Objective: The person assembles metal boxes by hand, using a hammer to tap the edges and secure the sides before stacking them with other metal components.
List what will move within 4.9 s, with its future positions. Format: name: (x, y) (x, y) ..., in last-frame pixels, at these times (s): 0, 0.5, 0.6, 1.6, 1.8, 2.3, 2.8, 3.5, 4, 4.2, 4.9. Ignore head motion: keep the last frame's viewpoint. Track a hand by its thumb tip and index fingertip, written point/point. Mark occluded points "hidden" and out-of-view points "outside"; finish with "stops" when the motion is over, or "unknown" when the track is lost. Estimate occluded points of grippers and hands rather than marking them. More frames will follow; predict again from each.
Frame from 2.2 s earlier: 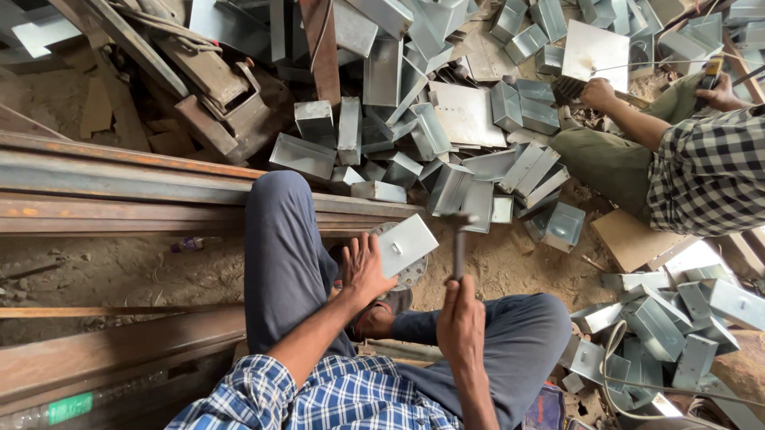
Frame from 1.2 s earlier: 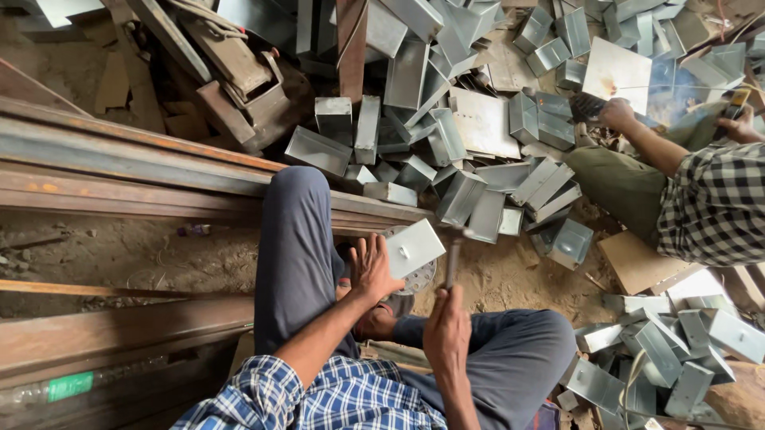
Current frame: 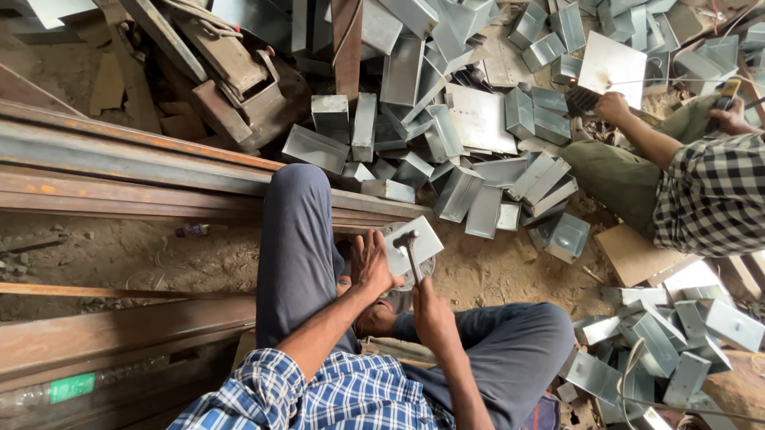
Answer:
small galvanized metal box: (409, 246) (409, 247) (407, 247) (411, 243) (413, 246) (413, 246) (412, 247) (419, 250) (421, 242) stops
ball-peen hammer: (416, 270) (423, 266) (434, 261) (446, 273) (441, 274) (426, 279) (429, 281) (446, 293) (448, 276) (480, 278) (457, 267)
left hand: (398, 281)/(380, 241) (400, 282)/(378, 228) (401, 281)/(380, 242) (405, 278)/(409, 242) (404, 285)/(409, 243) (407, 283)/(388, 232) (408, 283)/(388, 234) (415, 281)/(392, 232) (420, 280)/(398, 240) (420, 276)/(396, 230) (421, 280)/(393, 230)
right hand: (412, 290)/(419, 286) (422, 289)/(429, 289) (430, 285)/(434, 288) (439, 289)/(455, 266) (434, 290)/(450, 266) (422, 300)/(428, 294) (424, 301)/(436, 267) (440, 315)/(451, 282) (441, 297)/(459, 260) (461, 296)/(487, 266) (443, 289)/(462, 253)

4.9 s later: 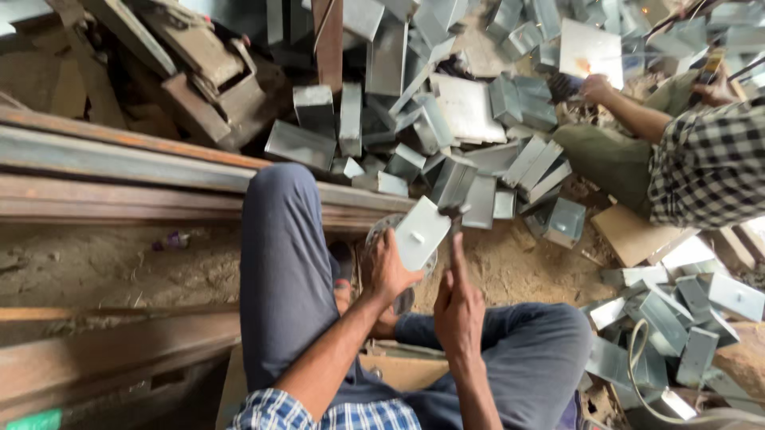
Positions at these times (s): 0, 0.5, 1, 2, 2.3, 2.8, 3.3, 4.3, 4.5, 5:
small galvanized metal box: (418, 234) (418, 231) (408, 236) (386, 241) (384, 236) (380, 239) (389, 237) (389, 245) (391, 239) (390, 237)
ball-peen hammer: (457, 251) (457, 246) (444, 265) (443, 261) (456, 249) (444, 262) (439, 264) (446, 266) (459, 283) (448, 275)
left hand: (421, 274)/(387, 228) (419, 268)/(392, 234) (410, 278)/(383, 219) (373, 256)/(382, 232) (374, 244)/(384, 212) (375, 250)/(384, 211) (380, 253)/(391, 211) (383, 235)/(376, 215) (384, 231)/(382, 216) (393, 234)/(383, 209)
right hand: (446, 275)/(460, 236) (447, 271)/(461, 234) (442, 283)/(456, 253) (429, 277)/(448, 245) (448, 275)/(466, 237) (433, 278)/(448, 243) (435, 278)/(449, 244) (436, 285)/(454, 252) (445, 296)/(473, 265) (436, 282)/(434, 282)

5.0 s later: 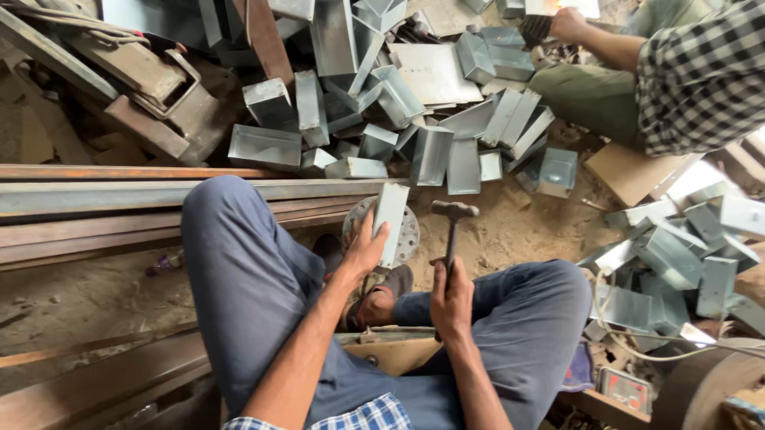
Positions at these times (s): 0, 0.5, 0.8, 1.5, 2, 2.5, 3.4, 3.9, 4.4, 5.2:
small galvanized metal box: (387, 223) (406, 234) (405, 230) (387, 242) (374, 211) (378, 210) stops
ball-peen hammer: (451, 254) (453, 261) (440, 255) (420, 259) (447, 252) (421, 252) (468, 224) (420, 230) (460, 200) (439, 201)
left hand: (389, 220)/(376, 196) (414, 239)/(384, 215) (413, 241)/(388, 215) (387, 214)/(387, 212) (398, 232)/(348, 187) (399, 236)/(353, 184) stops
right hand: (440, 263)/(437, 264) (421, 267)/(440, 272) (410, 272)/(429, 269) (396, 284)/(409, 275) (448, 272)/(461, 230) (431, 277)/(440, 233) (452, 249)/(471, 203) (436, 245)/(440, 199) (442, 224)/(453, 182) (427, 221)/(433, 173)

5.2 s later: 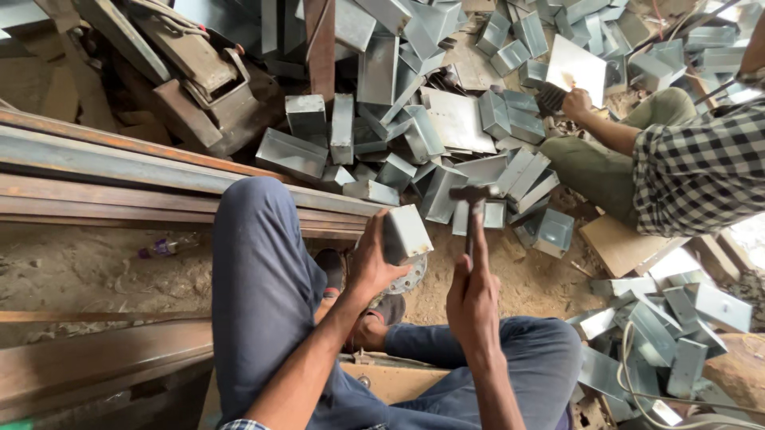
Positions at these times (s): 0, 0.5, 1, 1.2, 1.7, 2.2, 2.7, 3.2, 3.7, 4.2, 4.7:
ball-peen hammer: (473, 239) (475, 229) (464, 201) (455, 222) (448, 291) (446, 292) (455, 287) (467, 289) (464, 286) (466, 274) (498, 256)
left hand: (411, 266)/(384, 206) (412, 269)/(387, 211) (413, 265)/(390, 212) stops
right hand: (458, 256)/(473, 213) (459, 243)/(474, 194) (450, 229)/(466, 180) (447, 237)/(465, 190) (448, 311)/(465, 268) (446, 321)/(464, 280) (456, 312)/(478, 272) (474, 307)/(497, 268) (467, 304)/(485, 264) (457, 297)/(475, 255) (484, 276)/(508, 237)

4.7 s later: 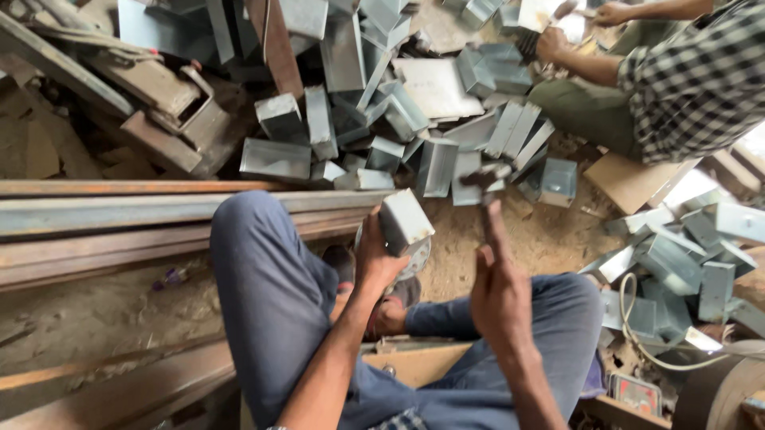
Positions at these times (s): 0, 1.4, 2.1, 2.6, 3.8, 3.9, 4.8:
small galvanized metal box: (404, 222) (400, 228) (402, 226) (376, 223) (383, 242) stops
ball-peen hammer: (491, 227) (439, 267) (443, 267) (457, 268) (451, 242) (475, 231) (449, 276)
left hand: (408, 252)/(381, 204) (411, 254)/(381, 208) (409, 259)/(377, 207) (368, 244)/(369, 204) (406, 257)/(387, 222) (404, 255)/(386, 219) (400, 237)/(384, 220)
right hand: (481, 249)/(498, 205) (443, 290)/(449, 245) (445, 298)/(451, 251) (452, 284)/(467, 254) (448, 270)/(460, 230) (463, 257)/(481, 217) (444, 281)/(459, 251)

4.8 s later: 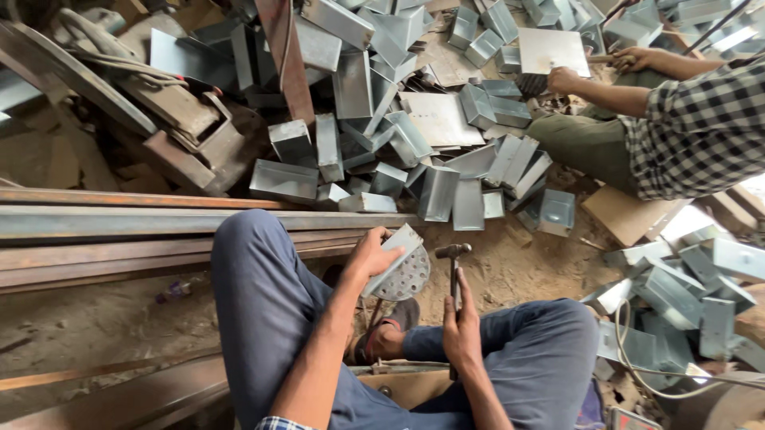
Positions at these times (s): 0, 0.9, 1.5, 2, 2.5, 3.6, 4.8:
small galvanized metal box: (390, 259) (385, 244) (378, 240) (383, 237) (389, 266) (392, 261) (387, 255)
ball-peen hammer: (454, 293) (468, 254) (465, 281) (455, 276) (452, 275) (451, 292) (468, 275)
left hand: (405, 254)/(390, 238) (383, 236)/(391, 247) (381, 234)/(380, 243) (396, 238)/(385, 215) (395, 244)/(383, 230) (395, 236)/(390, 216) (395, 234)/(387, 213)
right hand: (449, 297)/(463, 268) (466, 273)/(467, 271) (461, 286)/(459, 290) (453, 281)/(450, 287) (450, 282)/(450, 290) (439, 298)/(443, 299) (457, 291)/(455, 291)

